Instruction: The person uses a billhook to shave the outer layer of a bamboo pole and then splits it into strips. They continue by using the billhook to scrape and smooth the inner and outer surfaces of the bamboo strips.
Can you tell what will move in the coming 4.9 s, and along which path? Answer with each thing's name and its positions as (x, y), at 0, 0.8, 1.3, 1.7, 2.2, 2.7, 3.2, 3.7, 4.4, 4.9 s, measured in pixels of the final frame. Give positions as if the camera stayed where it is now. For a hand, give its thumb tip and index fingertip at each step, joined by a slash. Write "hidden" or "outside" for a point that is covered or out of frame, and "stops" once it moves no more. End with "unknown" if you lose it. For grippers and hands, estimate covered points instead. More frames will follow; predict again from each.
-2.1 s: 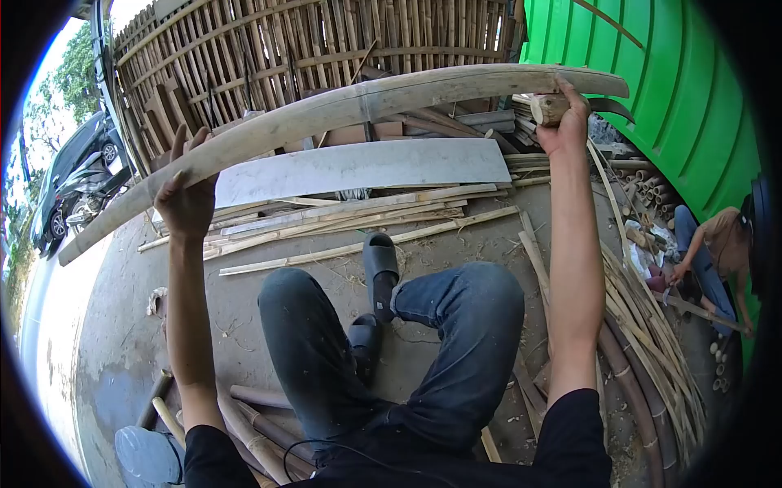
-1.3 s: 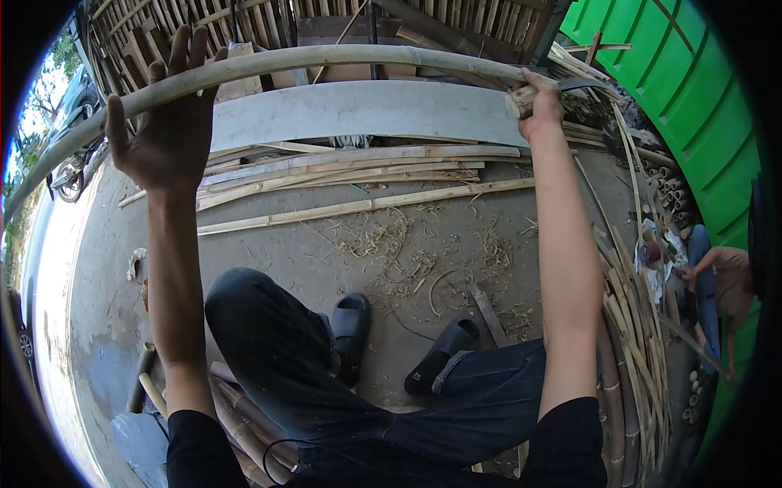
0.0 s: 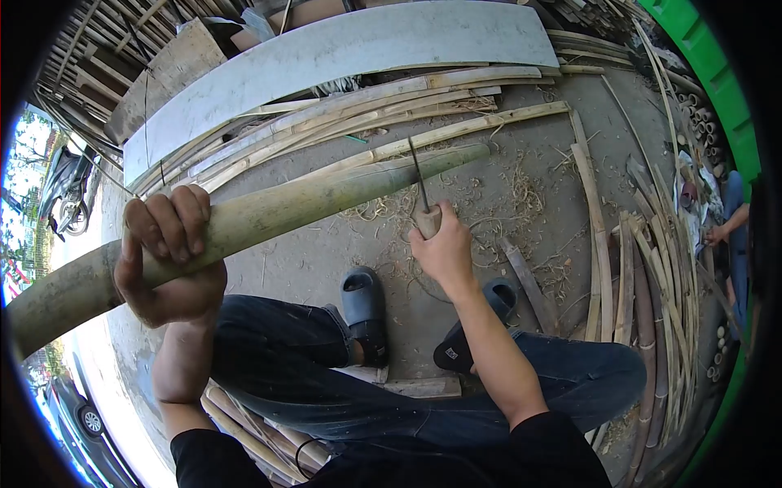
long wide bamboo strip: (250, 220) (271, 231) (285, 247) (246, 216) (243, 223) (239, 232) (197, 257) (211, 250) (216, 257) (226, 237)
billhook with wooden handle: (422, 192) (428, 198) (411, 214) (449, 190) (420, 209) (417, 215) (411, 227) (404, 224) (421, 219) (414, 213)
left hand: (124, 251)/(154, 255) (136, 284)/(164, 281) (167, 321)/(181, 307) (135, 258)/(153, 247) (138, 272)/(157, 262) (142, 276)/(156, 263) (147, 280)/(161, 271) (149, 282)/(161, 272) (154, 304)/(168, 287) (146, 299)/(165, 280)
right hand: (419, 228)/(436, 209) (414, 242)/(429, 220) (406, 263)/(419, 236) (424, 226)/(434, 216) (404, 240)/(409, 239) (400, 249)/(405, 246) (394, 262)/(398, 263) (393, 260)/(398, 258) (410, 253)/(415, 250) (395, 254)/(401, 253)

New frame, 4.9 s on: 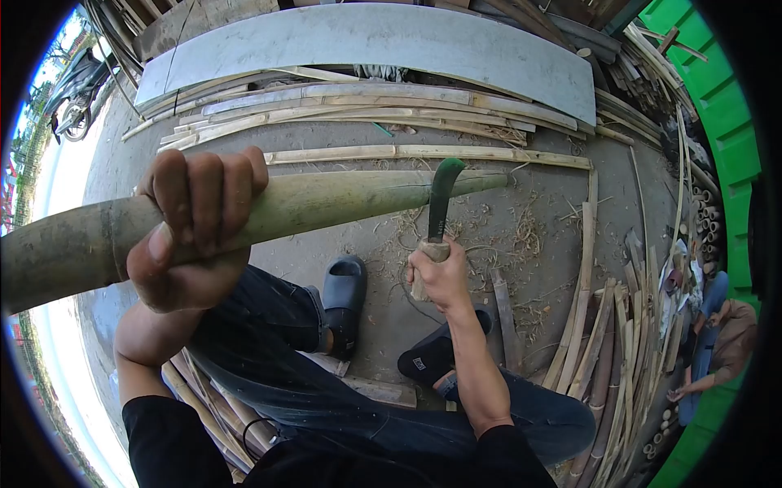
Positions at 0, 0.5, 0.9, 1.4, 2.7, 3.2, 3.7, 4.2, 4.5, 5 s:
long wide bamboo strip: (275, 205) (278, 198) (272, 198) (260, 162) (335, 212) (345, 218) (343, 216) (284, 198) (304, 281) (349, 296)
billhook with wooden handle: (436, 226) (424, 232) (424, 231) (463, 211) (428, 227) (424, 233) (415, 234) (453, 221) (530, 228) (486, 279)
left hand: (154, 259)/(177, 234) (143, 228)/(171, 214) (145, 230)/(173, 220) (150, 148)/(171, 160) (192, 209)/(200, 228) (188, 227)/(205, 245) (181, 221)/(196, 239) (163, 175)/(180, 208) (219, 282)/(253, 294) (355, 295)/(355, 295)
right hand: (406, 260)/(411, 260) (403, 262)/(412, 261) (404, 262)/(410, 260) (433, 238)/(444, 229) (411, 260)/(428, 241) (413, 260)/(429, 249) (397, 269)/(415, 254) (437, 248)/(450, 238) (497, 257)/(517, 240) (464, 302)/(477, 292)

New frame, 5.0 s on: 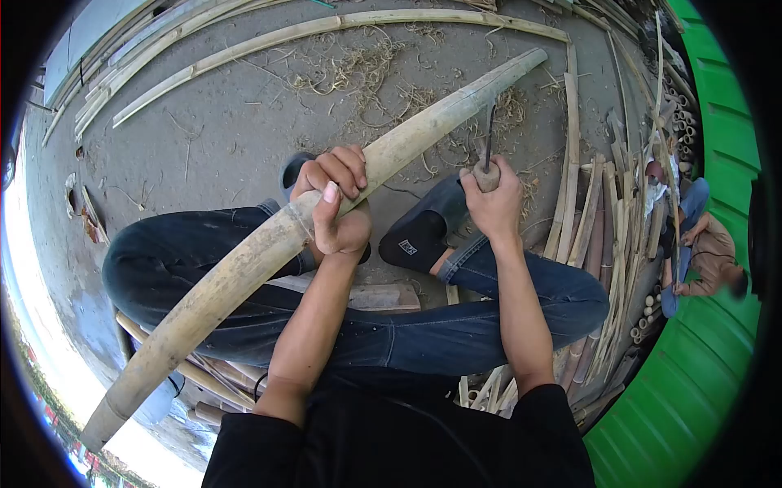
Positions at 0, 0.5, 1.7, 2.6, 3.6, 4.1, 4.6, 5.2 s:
long wide bamboo strip: (324, 199) (350, 181) (349, 176) (334, 174) (307, 183) (304, 184) (288, 199) (293, 196)
billhook with wooden handle: (487, 149) (470, 144) (457, 148) (452, 150) (503, 127) (460, 135) (464, 136) (474, 128)
left hand: (334, 195)/(332, 195) (295, 213)/(301, 213) (280, 197)/(291, 206) (272, 198)/(283, 202) (284, 197)/(302, 132) (288, 191)/(316, 142) (288, 196)/(314, 156) (288, 193)/(313, 158)
right hand: (465, 179)/(476, 166) (458, 167)/(470, 156) (443, 168)/(455, 162) (438, 172)/(449, 165) (480, 154)/(493, 144) (456, 161)/(470, 149) (461, 160)/(474, 147) (471, 159)/(483, 147)

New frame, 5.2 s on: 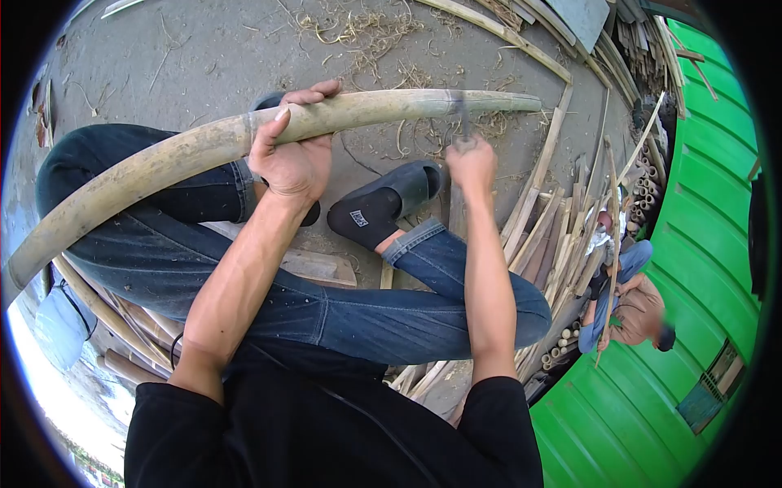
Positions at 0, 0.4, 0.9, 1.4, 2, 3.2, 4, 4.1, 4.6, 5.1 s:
long wide bamboo strip: (279, 126) (284, 119) (275, 128) (269, 135) (266, 139) (376, 37) (397, 80) (394, 79) (402, 107) (417, 112)
billhook with wooden handle: (464, 124) (466, 124) (493, 124) (492, 114) (448, 118) (516, 138) (460, 163) (460, 157) (465, 139) (449, 136)
left hand: (275, 120)/(315, 92) (273, 115)/(308, 101) (279, 122)/(311, 110) (290, 128)/(333, 101) (298, 126)/(338, 102) (100, 115)/(57, 100) (382, 96)/(373, 70) (380, 95)/(370, 71) (379, 122)/(372, 100) (376, 123)/(368, 100)
right hand: (452, 151)/(466, 145) (444, 139)/(456, 137) (470, 145)/(479, 145) (477, 146)/(492, 134) (455, 140)/(468, 123) (506, 171)/(524, 160) (452, 194)/(466, 184) (455, 190)/(470, 181) (453, 162)/(471, 157) (441, 169)/(459, 163)

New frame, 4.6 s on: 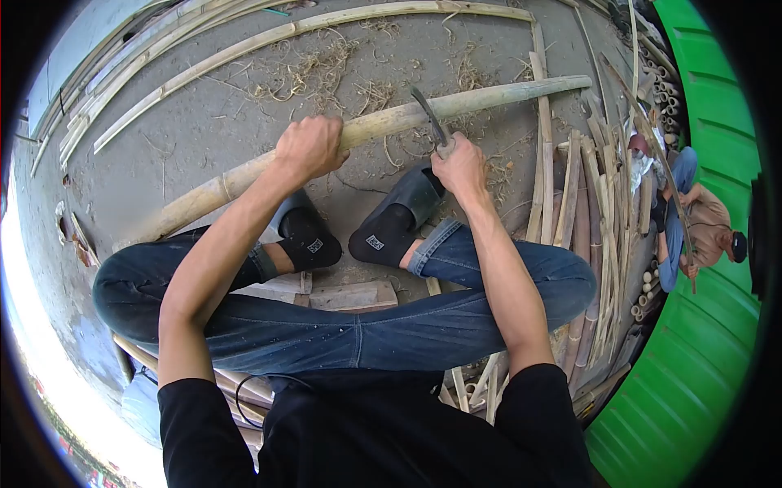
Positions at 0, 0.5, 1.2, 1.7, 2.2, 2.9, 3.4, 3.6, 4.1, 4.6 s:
long wide bamboo strip: (357, 131) (375, 128) (358, 141) (348, 145) (345, 144) (355, 146) (361, 144) (359, 139) (372, 132) (376, 132)
billhook with wooden handle: (437, 128) (420, 134) (436, 124) (436, 133) (434, 127) (415, 146) (430, 135) (430, 134) (426, 137) (439, 130)
left hand: (342, 153)/(328, 136) (341, 155)/(325, 139) (341, 158)/(327, 140) (333, 139)/(325, 140) (337, 150)/(327, 142) (340, 165)/(327, 152) (339, 163)/(327, 149) (340, 161)/(325, 147) (324, 159)/(318, 146) (319, 162)/(316, 150)
right hand: (436, 156)/(453, 142) (425, 168)/(442, 154) (435, 150)/(451, 136) (435, 159)/(448, 143) (434, 156)/(447, 139) (421, 175)/(431, 157) (432, 170)/(444, 150) (430, 164)/(445, 146) (424, 166)/(439, 151) (433, 157)/(448, 144)

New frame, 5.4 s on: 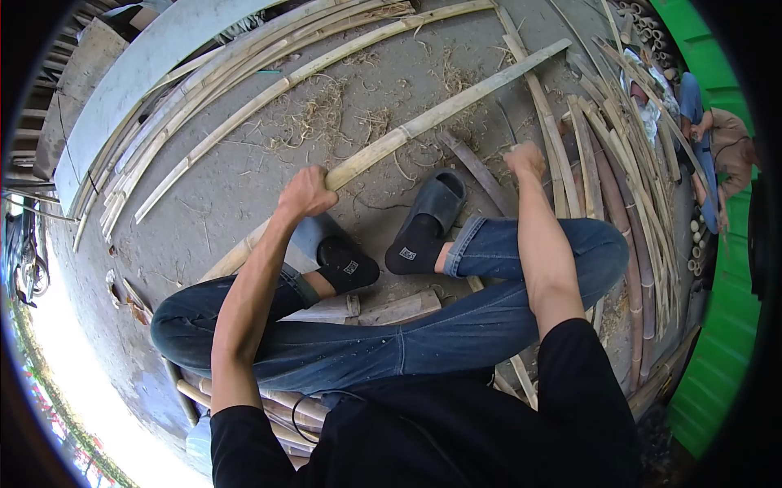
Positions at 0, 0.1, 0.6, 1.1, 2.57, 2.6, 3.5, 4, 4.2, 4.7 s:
long wide bamboo strip: (381, 148) (376, 148) (366, 168) (364, 168) (371, 163) (371, 163) (378, 160) (363, 110) (268, 41) hidden
billhook with wooden handle: (512, 134) (505, 141) (434, 140) (432, 152) (440, 148) (437, 150) (433, 155) (449, 118) (454, 108) (414, 132)
left hand: (323, 191)/(321, 184) (319, 194)/(317, 188) (331, 200)/(327, 195) (334, 196)/(330, 191) (335, 200)/(327, 195) (336, 200)/(327, 195) (344, 192)/(336, 181) (308, 166)/(298, 158) (269, 101)/(250, 99) unknown
right hand: (506, 157)/(516, 154) (495, 141)/(507, 142) (434, 173)/(441, 161) (427, 175)/(435, 173) (427, 173)/(441, 166) (427, 175)/(440, 169) (427, 176)/(438, 170) (443, 146)/(450, 141) (448, 142)/(455, 132) (418, 175)/(427, 145)

